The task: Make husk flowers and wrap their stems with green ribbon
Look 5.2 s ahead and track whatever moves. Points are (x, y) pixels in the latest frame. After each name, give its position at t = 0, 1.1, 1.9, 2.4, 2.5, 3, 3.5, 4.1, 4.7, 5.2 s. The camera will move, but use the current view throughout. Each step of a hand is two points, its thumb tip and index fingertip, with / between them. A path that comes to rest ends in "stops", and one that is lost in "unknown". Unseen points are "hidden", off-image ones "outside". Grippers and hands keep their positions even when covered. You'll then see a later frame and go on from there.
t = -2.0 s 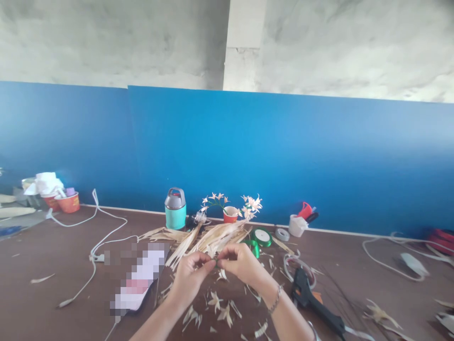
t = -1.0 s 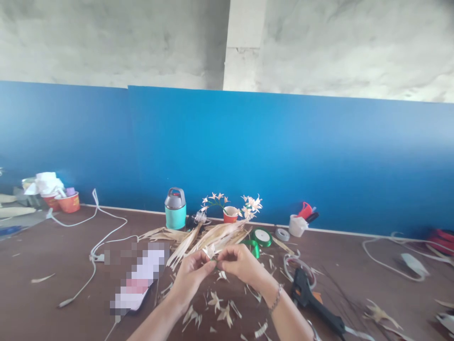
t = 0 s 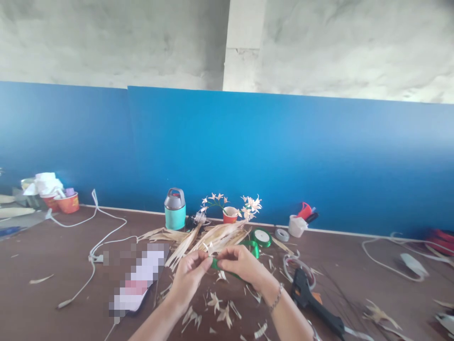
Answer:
green satin ribbon: (216, 263) (226, 278) (228, 274) (231, 293) (231, 293) (231, 293) (230, 293) (230, 293) (231, 294) (234, 285)
right hand: (216, 265)/(216, 263) (211, 261)/(217, 263) (223, 250)/(220, 247) (222, 259)/(218, 261) (223, 259)/(219, 262) (223, 259)/(221, 263) (222, 257)/(220, 262) (221, 258)/(220, 263) (221, 256)/(217, 257) (213, 264)/(213, 258)

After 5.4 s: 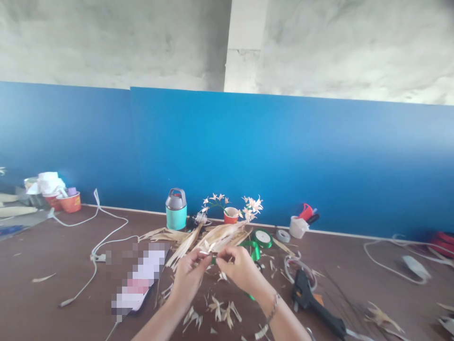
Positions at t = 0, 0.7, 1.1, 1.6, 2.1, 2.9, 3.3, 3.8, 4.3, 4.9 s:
green satin ribbon: (215, 260) (216, 264) (223, 273) (254, 269) (253, 270) (254, 270) (253, 270) (215, 260) (215, 260) (233, 287)
left hand: (211, 256)/(211, 261) (216, 258)/(212, 266) (219, 263)/(215, 269) (213, 260)/(213, 264) (209, 262)/(209, 266) (209, 262)/(212, 262) (209, 260)/(209, 265) (213, 256)/(208, 266) (214, 258)/(207, 268) (216, 263)/(212, 269)

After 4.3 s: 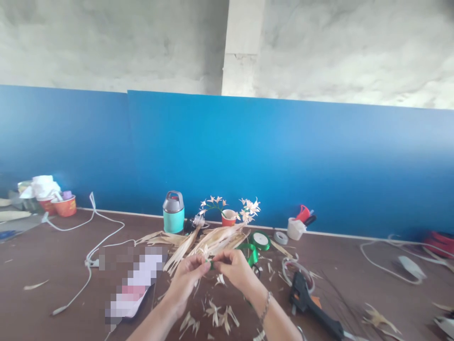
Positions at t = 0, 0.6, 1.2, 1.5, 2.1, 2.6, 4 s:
green satin ribbon: (212, 263) (230, 291) (231, 293) (250, 262) (250, 262) (250, 272) (223, 285)
right hand: (214, 265)/(212, 264) (209, 266)/(210, 264) (207, 264)/(211, 264) (209, 263)/(213, 265) (209, 265)/(211, 264) (208, 262)/(214, 267) (215, 254)/(219, 262)

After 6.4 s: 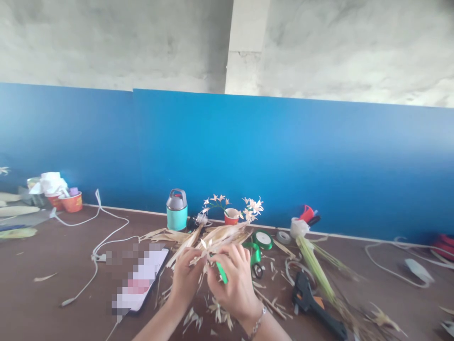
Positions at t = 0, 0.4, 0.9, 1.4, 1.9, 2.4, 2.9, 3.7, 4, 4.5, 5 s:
pale husk flower: (206, 248) (207, 253) (210, 255) (213, 254) (216, 253) (214, 254) (212, 253) (210, 251) (206, 248) stops
green satin ribbon: (222, 273) (226, 284) (227, 285) (228, 288) (233, 289) (253, 258) (252, 259) (252, 259) (212, 260) stops
left hand: (205, 256)/(206, 259) (205, 257)/(209, 256) (210, 261)/(213, 263) (217, 262)/(217, 268) (217, 263)/(216, 270) (211, 262)/(212, 268) (210, 261)/(211, 265) (209, 261)/(210, 268) (210, 256)/(208, 262) (211, 257)/(209, 266) (212, 258)/(209, 267)
right hand: (216, 264)/(213, 265) (215, 255)/(219, 266) (218, 250)/(218, 257) (214, 262)/(214, 261) (212, 260)/(216, 263) (212, 257)/(217, 262) (212, 260)/(214, 257) (213, 259)/(214, 259) (216, 260)/(214, 262) (216, 260)/(215, 264) (217, 261)/(216, 265)

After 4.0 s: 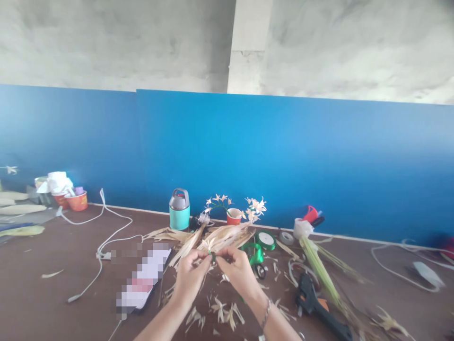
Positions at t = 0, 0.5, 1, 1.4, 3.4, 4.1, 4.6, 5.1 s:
green satin ribbon: (214, 260) (216, 261) (216, 261) (218, 259) (233, 268) (228, 262) (225, 258) (227, 257)
black-handled scissors: (260, 271) (260, 271) (260, 271) hidden hidden hidden (297, 290) (234, 296)
right hand: (218, 260)/(216, 261) (219, 260)/(217, 264) (220, 261)/(219, 265) (222, 255)/(219, 251) unknown

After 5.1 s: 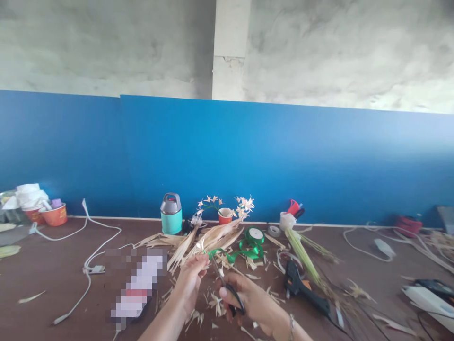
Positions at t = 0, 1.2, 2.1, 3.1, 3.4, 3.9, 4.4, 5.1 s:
pale husk flower: (201, 247) (199, 248) (226, 269) (228, 278) (227, 281) (223, 296) (223, 280) (224, 264)
green satin ribbon: (221, 254) (221, 252) (251, 257) stops
black-handled scissors: (229, 288) (253, 265) hidden (266, 284) (266, 284) (266, 284) (266, 284) hidden
left hand: (208, 256)/(206, 262) (208, 254)/(205, 263) (224, 275)/(224, 280) (228, 283)/(222, 288) (232, 287)/(226, 291) (225, 283)/(221, 287) (225, 273)/(220, 284) (222, 275)/(222, 286)
right hand: (219, 290)/(220, 292) (256, 275)/(258, 273) (232, 281)/(226, 276) (236, 280)/(230, 285) (235, 282)/(228, 287) (233, 290)/(223, 292) (237, 281)/(227, 281) (237, 278)/(229, 265)

